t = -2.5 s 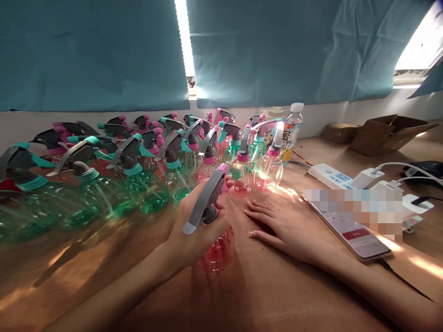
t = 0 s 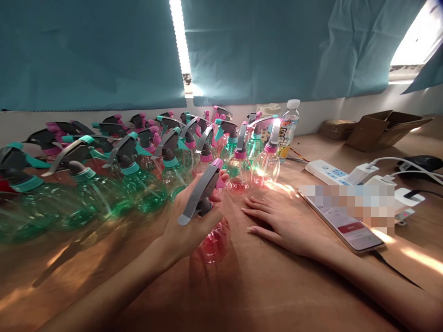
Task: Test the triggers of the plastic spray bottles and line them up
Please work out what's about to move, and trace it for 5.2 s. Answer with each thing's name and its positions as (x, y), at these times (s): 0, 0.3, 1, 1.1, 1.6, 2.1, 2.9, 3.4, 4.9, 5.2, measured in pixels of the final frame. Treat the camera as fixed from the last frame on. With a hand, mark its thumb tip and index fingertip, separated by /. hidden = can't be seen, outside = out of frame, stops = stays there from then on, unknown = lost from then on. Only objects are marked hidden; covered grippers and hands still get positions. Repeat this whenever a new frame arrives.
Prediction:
left hand: (218, 206)/(227, 179) (220, 207)/(229, 187) (220, 208)/(234, 176) (222, 207)/(236, 174) (221, 205)/(234, 177) (219, 207)/(224, 203) (218, 210)/(232, 187) (218, 208)/(222, 200) (217, 207)/(212, 210) (217, 207)/(215, 208)

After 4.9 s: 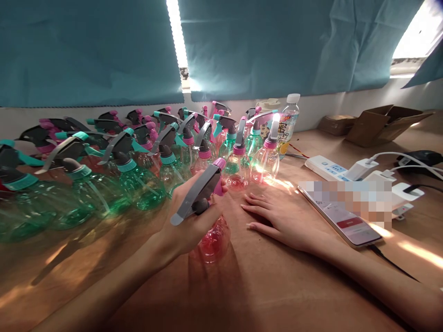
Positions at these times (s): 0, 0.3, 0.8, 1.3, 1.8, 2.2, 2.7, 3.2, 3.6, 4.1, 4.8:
pink spray bottle: (209, 223) (209, 224) (210, 222) (210, 222) (210, 222) (210, 222) (211, 222) (210, 220) (212, 220) (229, 221) (277, 220)
left hand: (215, 203)/(210, 207) (215, 204)/(213, 204) (218, 205)/(223, 199) (218, 206)/(220, 193) (218, 205)/(221, 192) (219, 208)/(231, 185) (219, 207)/(216, 205) (222, 206)/(223, 199) (223, 204)/(225, 184) (259, 206)/(240, 183) (302, 220)/(284, 174)
right hand: (250, 228)/(241, 207) (250, 228)/(241, 207) (250, 228)/(242, 207) (250, 228)/(241, 206) (250, 228)/(241, 207) (250, 228)/(241, 207) (250, 228)/(241, 208) (250, 245)/(241, 225) (230, 274)/(221, 215) (221, 272)/(227, 218) (282, 252)/(286, 205)

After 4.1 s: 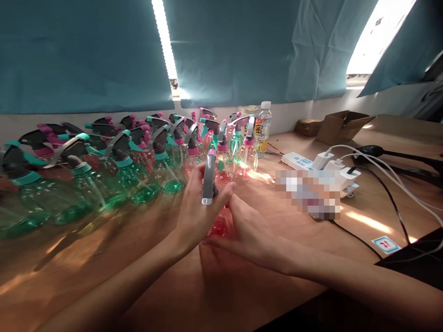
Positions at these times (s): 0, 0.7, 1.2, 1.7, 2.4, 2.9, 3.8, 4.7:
pink spray bottle: (216, 208) (257, 206) (285, 172) (267, 155) stops
left hand: (232, 183)/(219, 169) (267, 195)/(255, 163) (252, 218)/(253, 201) (251, 218)/(254, 201) (250, 218)/(253, 201) (164, 250)/(176, 236) outside unknown
right hand: (205, 236)/(210, 198) (254, 222)/(257, 187) (279, 178)/(283, 158) (266, 158)/(265, 154) (270, 159)/(273, 146) (184, 238)/(175, 225) outside outside/(54, 255)

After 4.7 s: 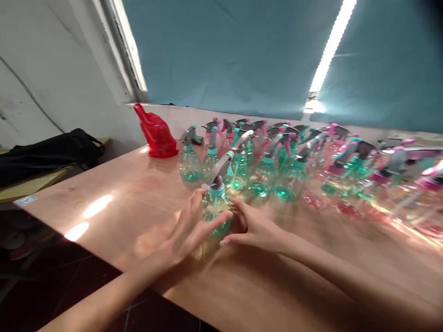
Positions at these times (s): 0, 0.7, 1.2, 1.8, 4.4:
green spray bottle: (217, 205) (441, 232) (427, 220) (393, 207) hidden
right hand: (224, 243)/(224, 196) (370, 272)/(354, 210) (370, 270)/(346, 210) (363, 254)/(343, 223) (367, 255)/(344, 224)

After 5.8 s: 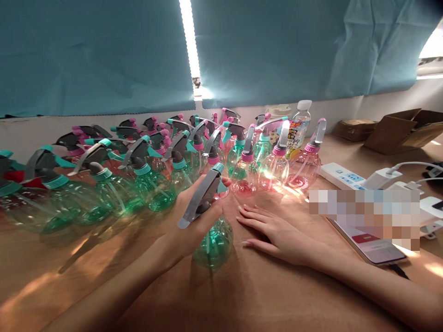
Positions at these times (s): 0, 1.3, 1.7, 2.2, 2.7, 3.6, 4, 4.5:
left hand: (220, 200)/(228, 187) (217, 206)/(223, 201) (220, 205)/(220, 204) (219, 206)/(229, 186) (222, 205)/(230, 182) (224, 210)/(232, 174) (223, 210)/(231, 181) (225, 209)/(233, 186)

